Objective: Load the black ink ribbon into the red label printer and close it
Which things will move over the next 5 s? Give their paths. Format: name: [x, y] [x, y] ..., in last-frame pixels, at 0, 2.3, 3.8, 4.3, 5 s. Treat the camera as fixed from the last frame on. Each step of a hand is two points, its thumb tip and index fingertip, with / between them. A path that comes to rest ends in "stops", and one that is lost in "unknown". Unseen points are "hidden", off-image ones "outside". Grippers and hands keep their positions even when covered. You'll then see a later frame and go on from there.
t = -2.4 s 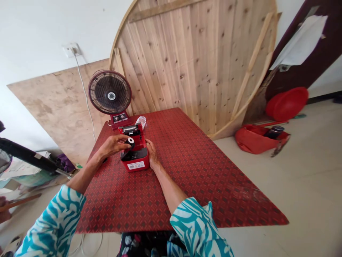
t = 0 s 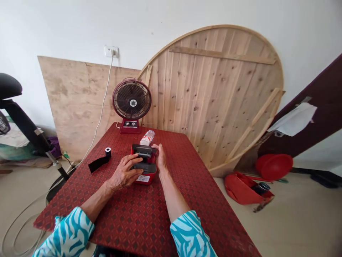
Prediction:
black ink ribbon roll: [143, 161] [142, 159] [140, 153] [121, 151] [121, 151]
left hand: [140, 173]/[143, 172] [131, 164]/[134, 152] [136, 155]/[142, 148] [118, 151]/[122, 145] [100, 154]/[99, 150]

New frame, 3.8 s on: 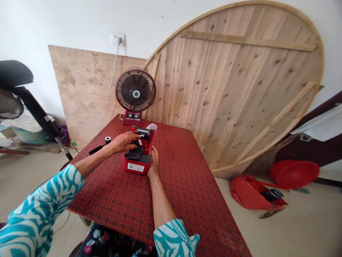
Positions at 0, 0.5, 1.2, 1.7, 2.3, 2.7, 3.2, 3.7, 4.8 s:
black ink ribbon roll: [108, 141] [108, 141] [108, 141] [107, 142] [138, 143] [138, 147] [142, 152] stops
black ink ribbon roll: [137, 143] [121, 140] [118, 140] stops
left hand: [134, 145]/[140, 139] [117, 140]/[122, 135] [99, 141]/[100, 138] [110, 143]/[109, 141] [136, 146]/[140, 140] [138, 148]/[141, 147] [138, 149]/[140, 144] [138, 158]/[139, 154] [138, 157]/[139, 159]

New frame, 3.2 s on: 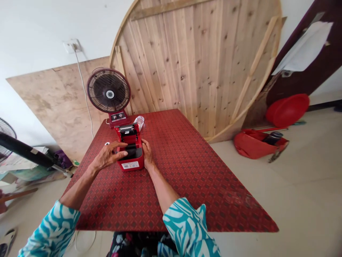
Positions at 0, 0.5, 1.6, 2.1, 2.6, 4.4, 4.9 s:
left hand: [127, 150]/[128, 145] [130, 158]/[131, 154] [128, 158]/[131, 159] [130, 165]/[133, 164] [129, 167]/[136, 165] [120, 156]/[120, 147] [121, 155]/[121, 148]
right hand: [143, 144]/[140, 140] [143, 144]/[141, 140] [143, 144]/[140, 140] [144, 144]/[142, 141] [145, 131]/[141, 135] [148, 146]/[141, 144] [148, 147]/[142, 144]

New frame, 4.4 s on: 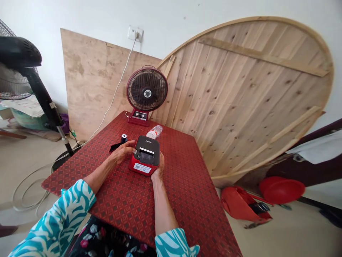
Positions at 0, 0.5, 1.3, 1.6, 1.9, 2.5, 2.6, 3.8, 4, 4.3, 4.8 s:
black ink ribbon roll: hidden hidden [147, 148] [147, 148] [148, 149] [149, 146] [150, 146] [111, 141] stops
black ink ribbon roll: [124, 138] [124, 138] [124, 138] [124, 138] [124, 138] [124, 138] [124, 138] [124, 138] [124, 138] [124, 138] [138, 134]
left hand: [135, 151]/[136, 142] [136, 151]/[136, 144] [136, 151]/[138, 144] [136, 148]/[137, 141] [147, 151]/[150, 148] [146, 149]/[152, 146] [146, 149]/[151, 146] [113, 144]/[111, 135] [115, 135]/[113, 130] [122, 137]/[123, 133] [136, 135]/[133, 129]

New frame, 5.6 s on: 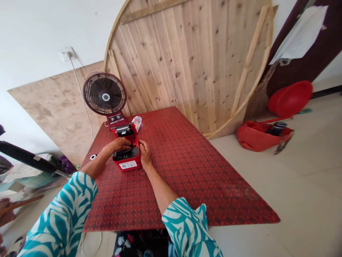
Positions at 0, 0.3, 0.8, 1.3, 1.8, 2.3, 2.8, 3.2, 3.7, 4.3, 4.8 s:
red label printer: [127, 150] [128, 149] [126, 157] [126, 166] [127, 166] [127, 164] [128, 164] [127, 164] [126, 166] [124, 168] [126, 169]
black ink ribbon roll: [127, 146] [124, 157] [124, 157] [124, 157] [124, 157] [124, 165] [124, 166] [123, 168] [123, 165] hidden hidden
left hand: [131, 144]/[132, 144] [113, 146]/[115, 144] [110, 162]/[117, 155] [104, 170]/[114, 163] [110, 170]/[115, 162] [126, 183]/[125, 171] [123, 178]/[125, 176] [122, 183]/[125, 182] [121, 185]/[126, 184] [121, 188]/[125, 187] [113, 162]/[113, 154]
right hand: [141, 144]/[137, 141] [141, 144]/[138, 141] [140, 151]/[137, 147] [140, 160]/[139, 156] stops

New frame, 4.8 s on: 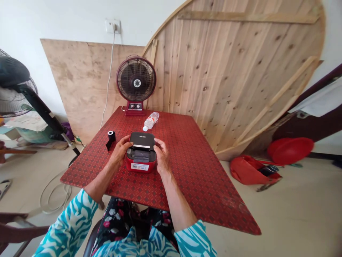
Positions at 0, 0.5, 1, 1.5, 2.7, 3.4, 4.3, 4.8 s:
black ink ribbon roll: hidden hidden hidden [141, 142] [140, 141] [140, 140] [131, 133] [119, 123]
left hand: [133, 141]/[132, 135] [130, 147]/[133, 139] [130, 151]/[132, 140] [130, 151]/[133, 139] [144, 141]/[146, 144] [140, 143]/[143, 143] [133, 137]/[132, 129] [122, 124]/[123, 121]

